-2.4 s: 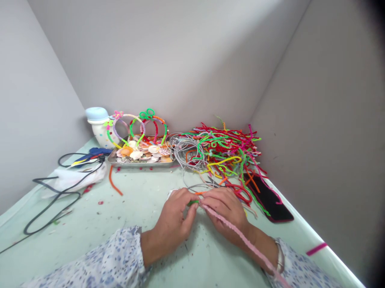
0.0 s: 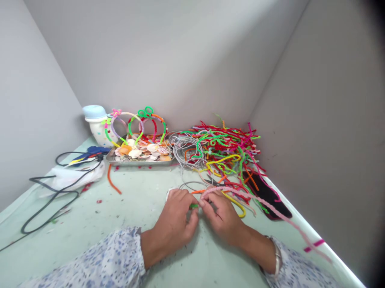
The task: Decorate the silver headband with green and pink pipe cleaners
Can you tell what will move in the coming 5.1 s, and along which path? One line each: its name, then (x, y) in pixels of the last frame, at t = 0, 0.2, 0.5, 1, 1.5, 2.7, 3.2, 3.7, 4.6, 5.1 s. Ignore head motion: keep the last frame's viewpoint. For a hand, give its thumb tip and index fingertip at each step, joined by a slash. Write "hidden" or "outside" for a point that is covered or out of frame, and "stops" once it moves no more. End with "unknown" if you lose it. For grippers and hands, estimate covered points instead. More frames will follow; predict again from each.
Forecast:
light pink pipe cleaner: (265, 202) (266, 196) (259, 192) (260, 188) (257, 177) (231, 158) (227, 165) (228, 172) (220, 165) (217, 165)

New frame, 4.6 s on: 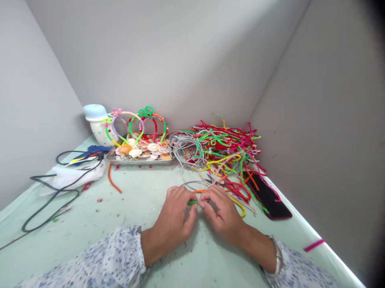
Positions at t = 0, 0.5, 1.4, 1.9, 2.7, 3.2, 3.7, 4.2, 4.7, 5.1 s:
light pink pipe cleaner: (221, 165) (218, 165) (213, 170) (203, 180) (221, 206) (211, 249) (241, 219) (241, 236) (238, 233) (233, 217)
silver headband partly wrapped in green: (195, 202) (195, 202) (190, 194) (184, 191) (183, 189) (183, 189) (190, 196) (193, 199) stops
left hand: (194, 206)/(198, 204) (194, 207)/(198, 206) (189, 196)/(195, 195) (185, 192)/(190, 191) (185, 190)/(189, 190) (185, 190)/(189, 190) (192, 198)/(197, 197) (196, 201)/(201, 201) stops
right hand: (202, 201)/(202, 205) (203, 201)/(202, 206) (202, 201)/(199, 194) (200, 208)/(200, 204) (204, 236)/(195, 233) (199, 248)/(194, 240) (206, 204)/(203, 201) (207, 204)/(199, 203) (206, 206)/(200, 205) (203, 203)/(201, 199)

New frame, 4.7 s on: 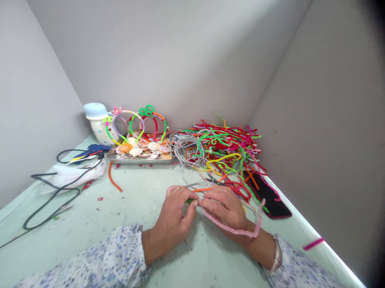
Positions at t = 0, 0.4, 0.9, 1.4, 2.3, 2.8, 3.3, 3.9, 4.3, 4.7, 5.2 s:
light pink pipe cleaner: (238, 232) (233, 216) (227, 193) (225, 182) (224, 182) (225, 182) (226, 182) (228, 182) (230, 181) (231, 168) (221, 162)
right hand: (206, 205)/(200, 204) (203, 202)/(201, 198) (203, 200)/(201, 200) (202, 200)/(203, 203) (204, 196)/(204, 204) (204, 197)/(204, 208) (204, 197)/(205, 206) (204, 202)/(199, 200) stops

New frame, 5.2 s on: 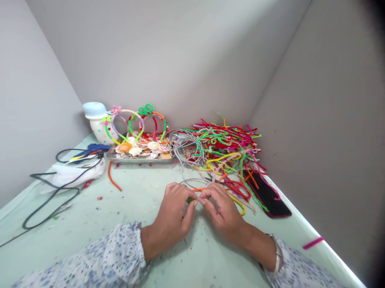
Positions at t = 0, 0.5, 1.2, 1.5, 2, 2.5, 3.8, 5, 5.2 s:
light pink pipe cleaner: (220, 162) (217, 163) (212, 165) (203, 166) (203, 177) (210, 195) (241, 237) (229, 207) (228, 204)
silver headband partly wrapped in green: (192, 200) (193, 200) (193, 201) (194, 201) (194, 195) (183, 189) (191, 195) stops
left hand: (194, 202)/(199, 203) (194, 203)/(198, 205) (194, 203)/(199, 206) (195, 203)/(199, 206) (194, 198)/(201, 197) (186, 189)/(191, 188) (194, 197)/(198, 197) stops
right hand: (203, 199)/(201, 202) (204, 196)/(202, 202) (205, 196)/(205, 208) (206, 196)/(207, 209) (211, 196)/(209, 191) (199, 204)/(194, 193) (206, 197)/(200, 194) (203, 198)/(199, 198) (201, 199)/(199, 198)

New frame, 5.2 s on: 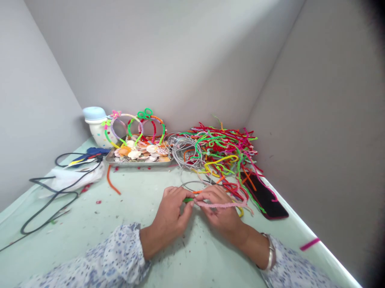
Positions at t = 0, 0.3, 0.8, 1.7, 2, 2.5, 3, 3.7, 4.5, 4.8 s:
light pink pipe cleaner: (226, 206) (227, 208) (225, 210) (228, 217) (229, 219) (227, 214) (222, 192) (219, 184) (214, 181) (210, 180)

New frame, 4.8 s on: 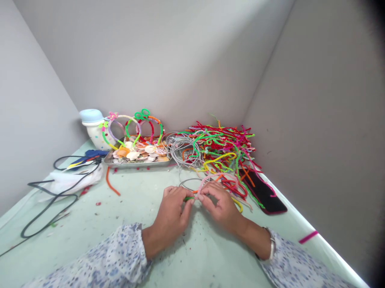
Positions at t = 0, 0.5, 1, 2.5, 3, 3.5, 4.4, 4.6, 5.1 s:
light pink pipe cleaner: (208, 178) (205, 176) (204, 175) (201, 176) (200, 176) (204, 180) (216, 177) (218, 174) (214, 173)

